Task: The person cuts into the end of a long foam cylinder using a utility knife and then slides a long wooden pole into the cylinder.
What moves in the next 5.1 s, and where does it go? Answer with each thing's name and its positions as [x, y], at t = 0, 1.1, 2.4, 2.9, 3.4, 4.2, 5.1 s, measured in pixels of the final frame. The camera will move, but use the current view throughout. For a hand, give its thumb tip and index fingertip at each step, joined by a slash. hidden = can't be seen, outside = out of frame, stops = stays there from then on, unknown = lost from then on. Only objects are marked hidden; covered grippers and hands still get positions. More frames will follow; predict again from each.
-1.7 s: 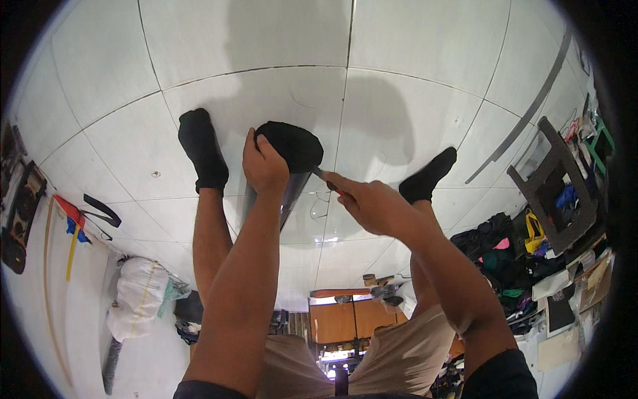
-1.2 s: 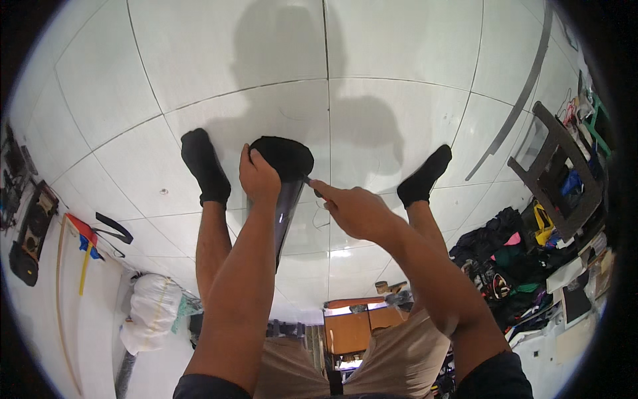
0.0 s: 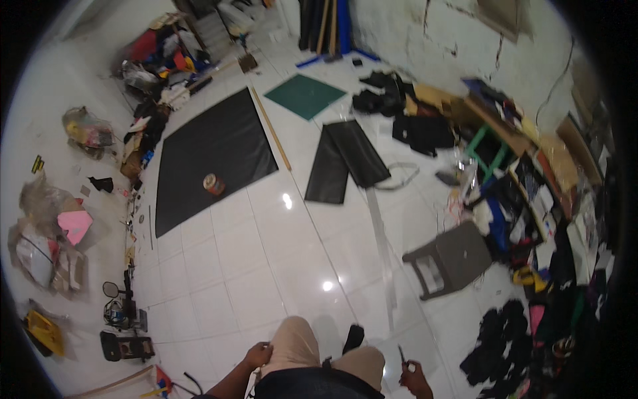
red utility knife: [404, 365] hidden [250, 106] [179, 98] [154, 114] [125, 136] [130, 181]
left hand: [271, 346]/[268, 348] [225, 224]/[227, 230] [189, 196]/[193, 201] [176, 161]/[179, 163] [143, 161]/[146, 165] [135, 167]/[137, 170] [129, 138]/[130, 141]
right hand: [404, 367]/[408, 364] [373, 224]/[370, 222] [251, 109]/[255, 109] [183, 101]/[183, 101] [191, 103]/[190, 105] [128, 138]/[128, 140] [134, 180]/[134, 180]

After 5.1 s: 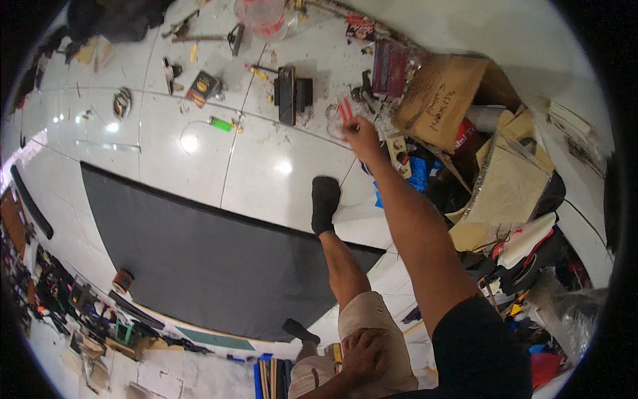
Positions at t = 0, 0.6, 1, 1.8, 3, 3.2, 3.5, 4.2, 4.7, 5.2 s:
red utility knife: [345, 116] [323, 96] [328, 94] [327, 85] [313, 93] [313, 93] [313, 93] hidden hidden hidden
left hand: [384, 354]/[388, 335] [404, 353]/[402, 333] [404, 357]/[400, 338] [395, 349]/[393, 333] [385, 373]/[385, 363] [355, 349]/[352, 334] [274, 360]/[273, 345] [306, 374]/[310, 368] [290, 380]/[291, 375] [301, 376]/[303, 374]
right hand: [340, 128]/[345, 126] [327, 93]/[339, 85] [329, 85]/[335, 85] [330, 88]/[335, 82] [358, 118]/[366, 115] [362, 202]/[372, 195] [347, 195]/[355, 176] [239, 362]/[242, 365] [160, 373]/[155, 367] [213, 383]/[209, 378]

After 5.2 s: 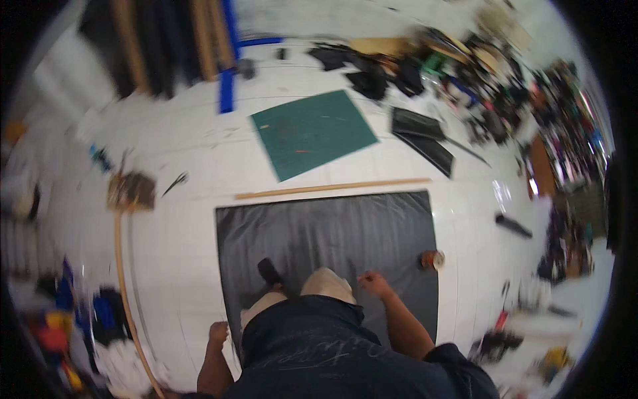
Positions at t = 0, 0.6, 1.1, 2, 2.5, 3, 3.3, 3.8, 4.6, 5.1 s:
long brown cardboard tube: [125, 297] [125, 297] [125, 297] [125, 297] [125, 297] [125, 297] [133, 308] [134, 315] [78, 318] [72, 327]
long dark brown pole: hidden hidden hidden [125, 180] [125, 180] [125, 180] hidden hidden [153, 395] [155, 378]
left hand: [227, 323]/[229, 328] [211, 197]/[212, 198] [208, 149]/[208, 157] [225, 197]/[228, 203] [243, 167]/[245, 172] [227, 211]/[230, 211] [189, 200]/[196, 200] [136, 259]/[146, 259] [93, 348]/[95, 342] [84, 319]/[84, 311]
right hand: [361, 281]/[363, 282] [351, 201]/[354, 204] [314, 143]/[320, 149] [249, 55]/[250, 55] [161, 126]/[163, 126] [124, 197]/[125, 196] [119, 232]/[115, 231] [114, 237]/[114, 234] [29, 183]/[26, 180] [43, 259]/[42, 259]

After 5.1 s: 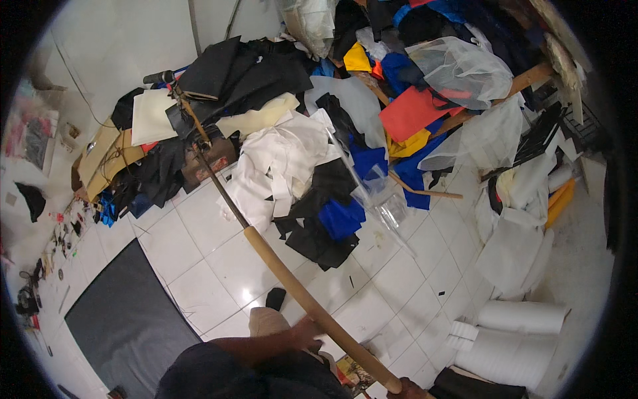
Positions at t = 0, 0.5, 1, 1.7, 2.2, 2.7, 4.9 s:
long brown cardboard tube: [319, 314] [348, 354] outside outside hidden hidden outside
long dark brown pole: [223, 195] [241, 228] [241, 277] [395, 377] [457, 398] hidden hidden
left hand: [311, 313]/[321, 315] [258, 235]/[260, 248] [276, 310]/[272, 328] outside unknown
right hand: [392, 391]/[400, 379] outside outside outside unknown

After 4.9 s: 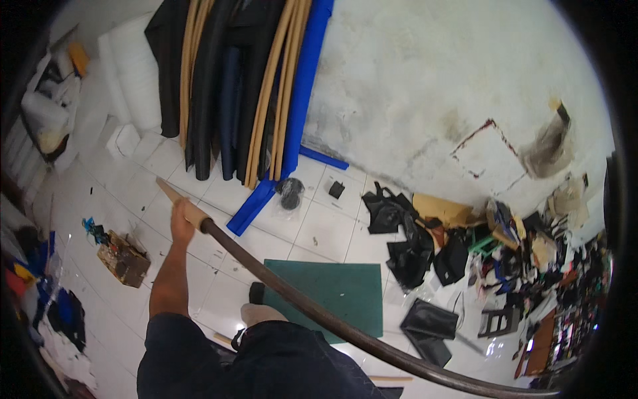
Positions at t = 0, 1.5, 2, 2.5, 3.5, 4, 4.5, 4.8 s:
long brown cardboard tube: [184, 204] [214, 43] [242, 38] hidden hidden hidden hidden hidden
long dark brown pole: [344, 329] hidden [326, 235] [280, 129] outside outside outside outside
left hand: [193, 216]/[188, 200] outside [254, 6]/[241, 1] [256, 35]/[254, 36] [362, 171]/[360, 167] [446, 264]/[446, 261] [459, 349]/[460, 348] [463, 315]/[460, 311]

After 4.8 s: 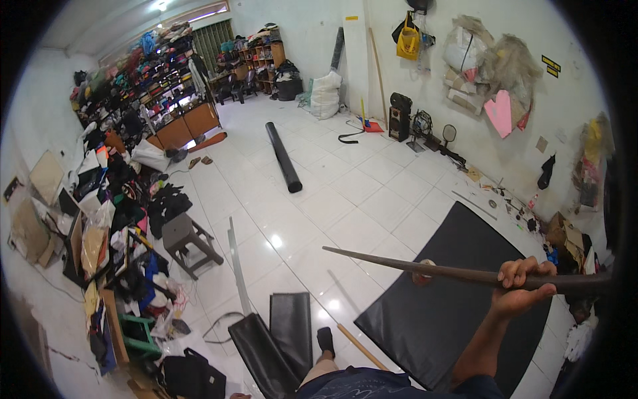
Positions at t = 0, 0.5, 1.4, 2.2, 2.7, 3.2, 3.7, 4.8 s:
long dark brown pole: [478, 276] [403, 183] [336, 239] [319, 241] [315, 243] [314, 244] [320, 265] [316, 274]
left hand: [248, 391]/[248, 397] [282, 211]/[279, 206] [302, 195]/[291, 204] [304, 206]/[300, 205] [302, 206]/[298, 204] [302, 205]/[297, 204] [301, 208]/[303, 212] [308, 222]/[307, 227]
right hand: [555, 292]/[540, 264] [491, 186]/[475, 174] [411, 244]/[401, 246] [365, 314]/[358, 311] [358, 319]/[352, 317] [357, 319]/[351, 319] [329, 282]/[331, 282] [329, 274]/[326, 274]

